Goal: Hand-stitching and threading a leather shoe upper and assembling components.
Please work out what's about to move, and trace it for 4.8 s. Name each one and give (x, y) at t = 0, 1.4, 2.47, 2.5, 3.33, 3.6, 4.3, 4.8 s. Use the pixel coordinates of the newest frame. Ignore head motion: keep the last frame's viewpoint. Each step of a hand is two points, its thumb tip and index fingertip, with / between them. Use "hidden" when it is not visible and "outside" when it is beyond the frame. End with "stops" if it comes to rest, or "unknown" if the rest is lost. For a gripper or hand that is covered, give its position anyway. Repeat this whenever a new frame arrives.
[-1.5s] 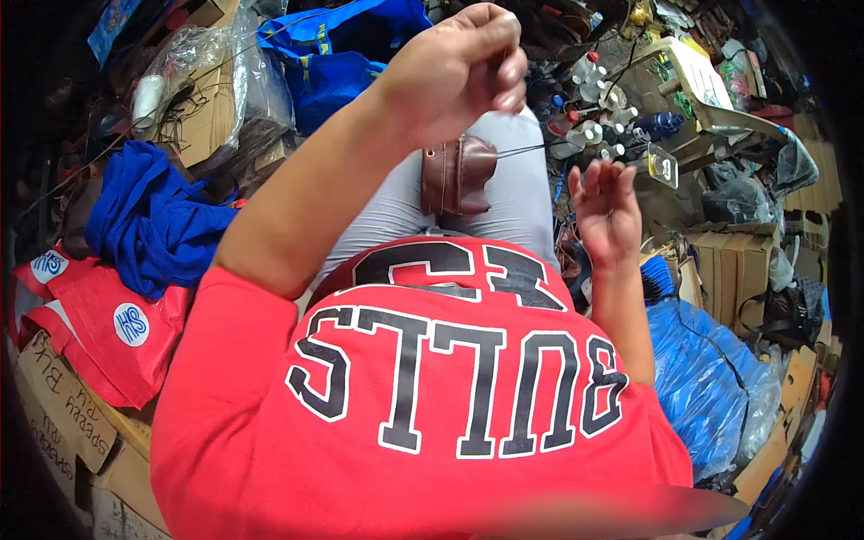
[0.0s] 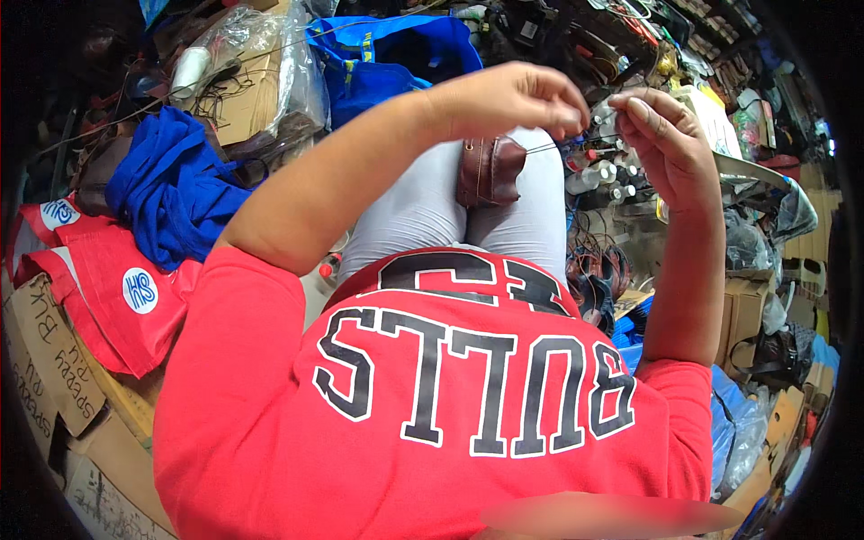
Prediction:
brown leather shoe upper: (489, 171) (425, 139) (486, 176) stops
blue-handled scissors: hidden hidden hidden hidden hidden hidden (591, 107) (573, 197)
needle with black thread: (594, 108) (294, 26) (551, 152) (549, 147) (547, 128) (543, 110) (549, 52) (589, 50)
left hand: (582, 123)/(588, 126) outside (547, 159)/(545, 156) (544, 163)/(540, 165) (536, 127)/(536, 148) (539, 113)/(539, 135) (556, 72)/(551, 76) (583, 72)/(578, 68)
right hand: (634, 96)/(611, 91) (543, 189)/(540, 220) (669, 99)/(640, 101) (669, 96)/(644, 96) (581, 87)/(580, 84) (576, 66)/(587, 65) (593, 113)/(594, 121) (580, 236)/(585, 197)

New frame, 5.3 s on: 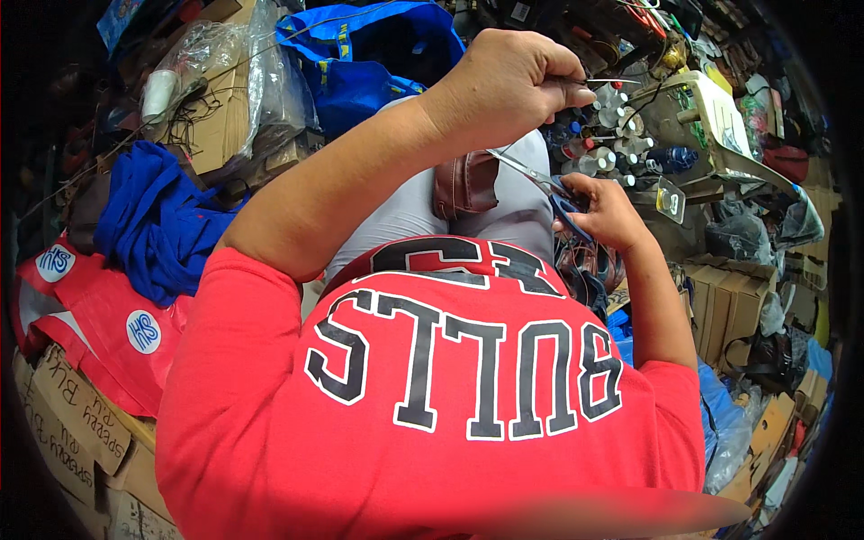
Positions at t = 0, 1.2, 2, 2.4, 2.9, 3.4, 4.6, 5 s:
blue-handled scissors: (551, 192) (560, 175) (550, 160) (539, 161) (533, 158) (510, 146) (517, 178) (522, 165)
left hand: (583, 101)/(577, 91) (542, 5)/outside (168, 119)/(171, 116) (164, 119)/(159, 115) (193, 149)/(177, 127) (400, 104)/(404, 92) (438, 127)/(443, 124) (448, 109)/(460, 102)
right hand: (556, 228)/(561, 188) (564, 209)/(583, 189) (553, 190)/(573, 172) (541, 193)/(566, 174) (533, 191)/(563, 171) (522, 183)/(539, 147) (561, 158)/(517, 207) (571, 145)/(528, 218)

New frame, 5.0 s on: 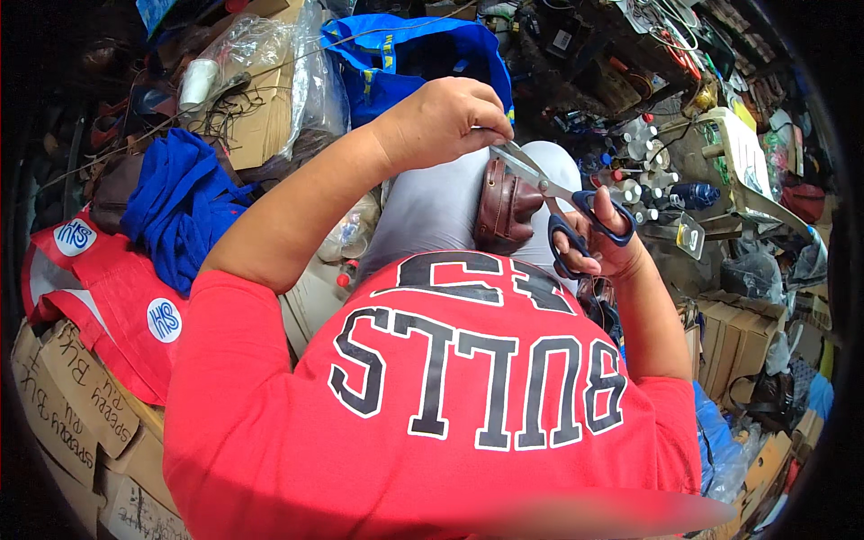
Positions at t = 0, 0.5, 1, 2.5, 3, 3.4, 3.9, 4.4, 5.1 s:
blue-handled scissors: (560, 198) (557, 208) (559, 207) (554, 206) (555, 208) (553, 211) stops
left hand: (496, 138)/(508, 132) (500, 157)/(502, 154) (495, 141)/(500, 140) (506, 159)/(505, 152) (506, 159)/(506, 153) (504, 161)/(505, 153) (494, 166)/(503, 165) (495, 160)/(504, 160) (498, 150)/(502, 145)
right hand: (608, 183)/(561, 249) (603, 196)/(540, 236) (607, 190)/(562, 259) (602, 186)/(557, 253) (601, 193)/(551, 257) (600, 198)/(549, 262) (596, 202)/(530, 244) (596, 197)/(552, 265) (542, 243)/(555, 236)

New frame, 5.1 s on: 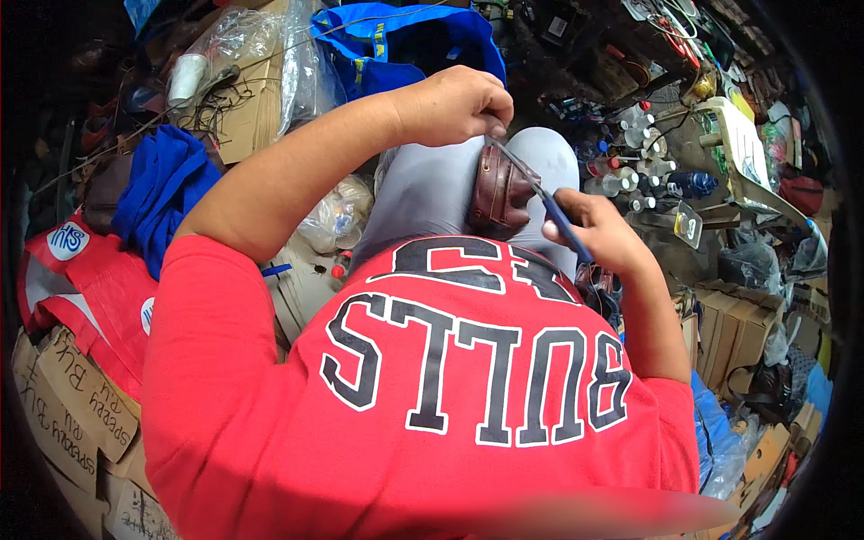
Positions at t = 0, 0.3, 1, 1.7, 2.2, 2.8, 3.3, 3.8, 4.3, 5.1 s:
brown leather shoe upper: (501, 193) (501, 193) (501, 193) (501, 193) (501, 193) (508, 221) (663, 285) (606, 343) (601, 346) hidden
blue-handled scissors: (548, 202) (544, 160) (606, 164) hidden hidden hidden hidden hidden hidden hidden
left hand: (492, 137)/(497, 132) (483, 110)/(479, 103) (364, 94)/(374, 83) (348, 105)/(354, 113) (351, 106)/(351, 128) (365, 143)/(352, 155) (456, 100)/(447, 97) (485, 113)/(472, 118) (390, 90)/(398, 96) (383, 84)/(398, 71)
right hand: (539, 232)/(552, 225) (547, 207)/(578, 163) (592, 178)/(602, 186) (619, 106)/(629, 110) (619, 72)/(615, 61) (535, 223)/(516, 195) (649, 321)/(655, 298) (571, 371)/(582, 368) (619, 328)/(623, 335) (577, 199)/(583, 188)

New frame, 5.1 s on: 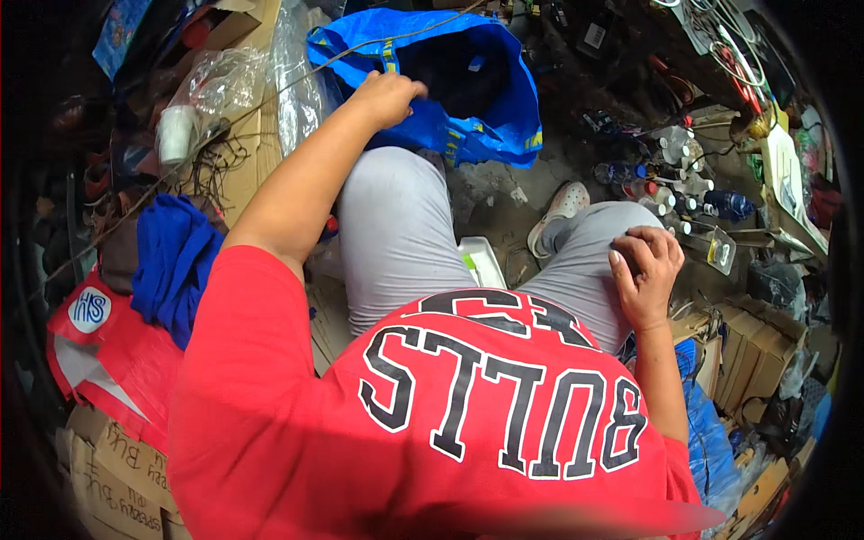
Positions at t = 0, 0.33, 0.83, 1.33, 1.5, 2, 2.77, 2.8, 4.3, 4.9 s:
dark blue and brown laced shoe upper: hidden hidden hidden hidden (475, 90) (456, 50) (557, 178) (557, 178) (518, 218) (528, 258)
left hand: (402, 111)/(418, 95) (361, 147)/(372, 144) (481, 86)/(484, 84) (481, 91)/(482, 85) (469, 81)/(462, 78) (410, 50)/(389, 57) (543, 184)/(505, 170) (546, 185)/(513, 165) (519, 289)/(526, 272) (548, 236)/(548, 201)
right hand: (615, 260)/(623, 248) (614, 261)/(623, 248) (616, 265)/(624, 256) (621, 266)/(630, 259) (623, 259)/(629, 254) (616, 230)/(624, 212) (591, 186)/(601, 180) (594, 184)/(604, 182) (785, 430)/(786, 420) (581, 184)/(606, 139)

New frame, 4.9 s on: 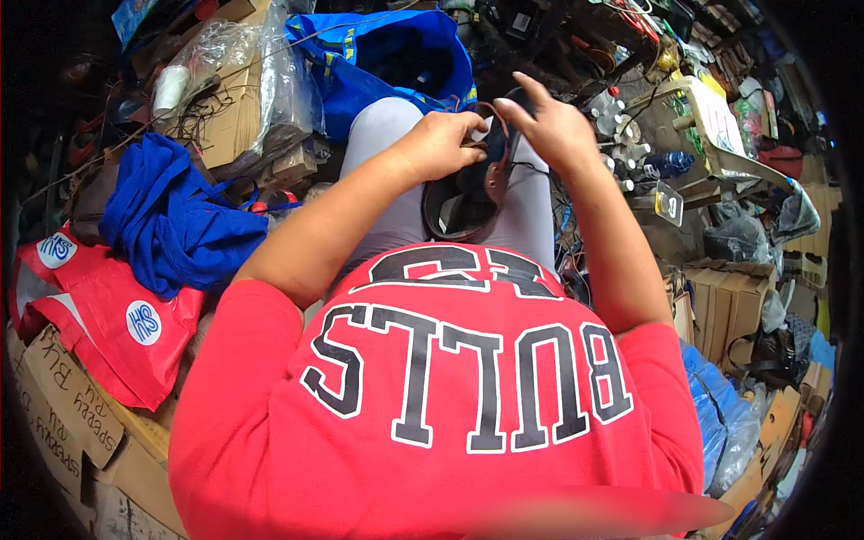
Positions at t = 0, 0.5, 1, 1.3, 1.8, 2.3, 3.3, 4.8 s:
dark blue and brown laced shoe upper: (470, 182) (482, 171) (488, 165) (490, 164) (481, 166) (484, 159) (487, 160) (477, 163)
left hand: (485, 156)/(481, 132) (464, 114)/(454, 98) (506, 138)/(510, 147) (498, 135)/(506, 143) outside (473, 206)/(495, 132) (477, 222)/(472, 159) (403, 155)/(406, 130)
right hand: (506, 108)/(525, 80) (541, 159)/(544, 125) (540, 180)/(529, 150) (524, 182)/(514, 173) (516, 159)/(520, 172) (494, 144)/(514, 163) (494, 152)/(517, 156) (519, 166)/(528, 152)

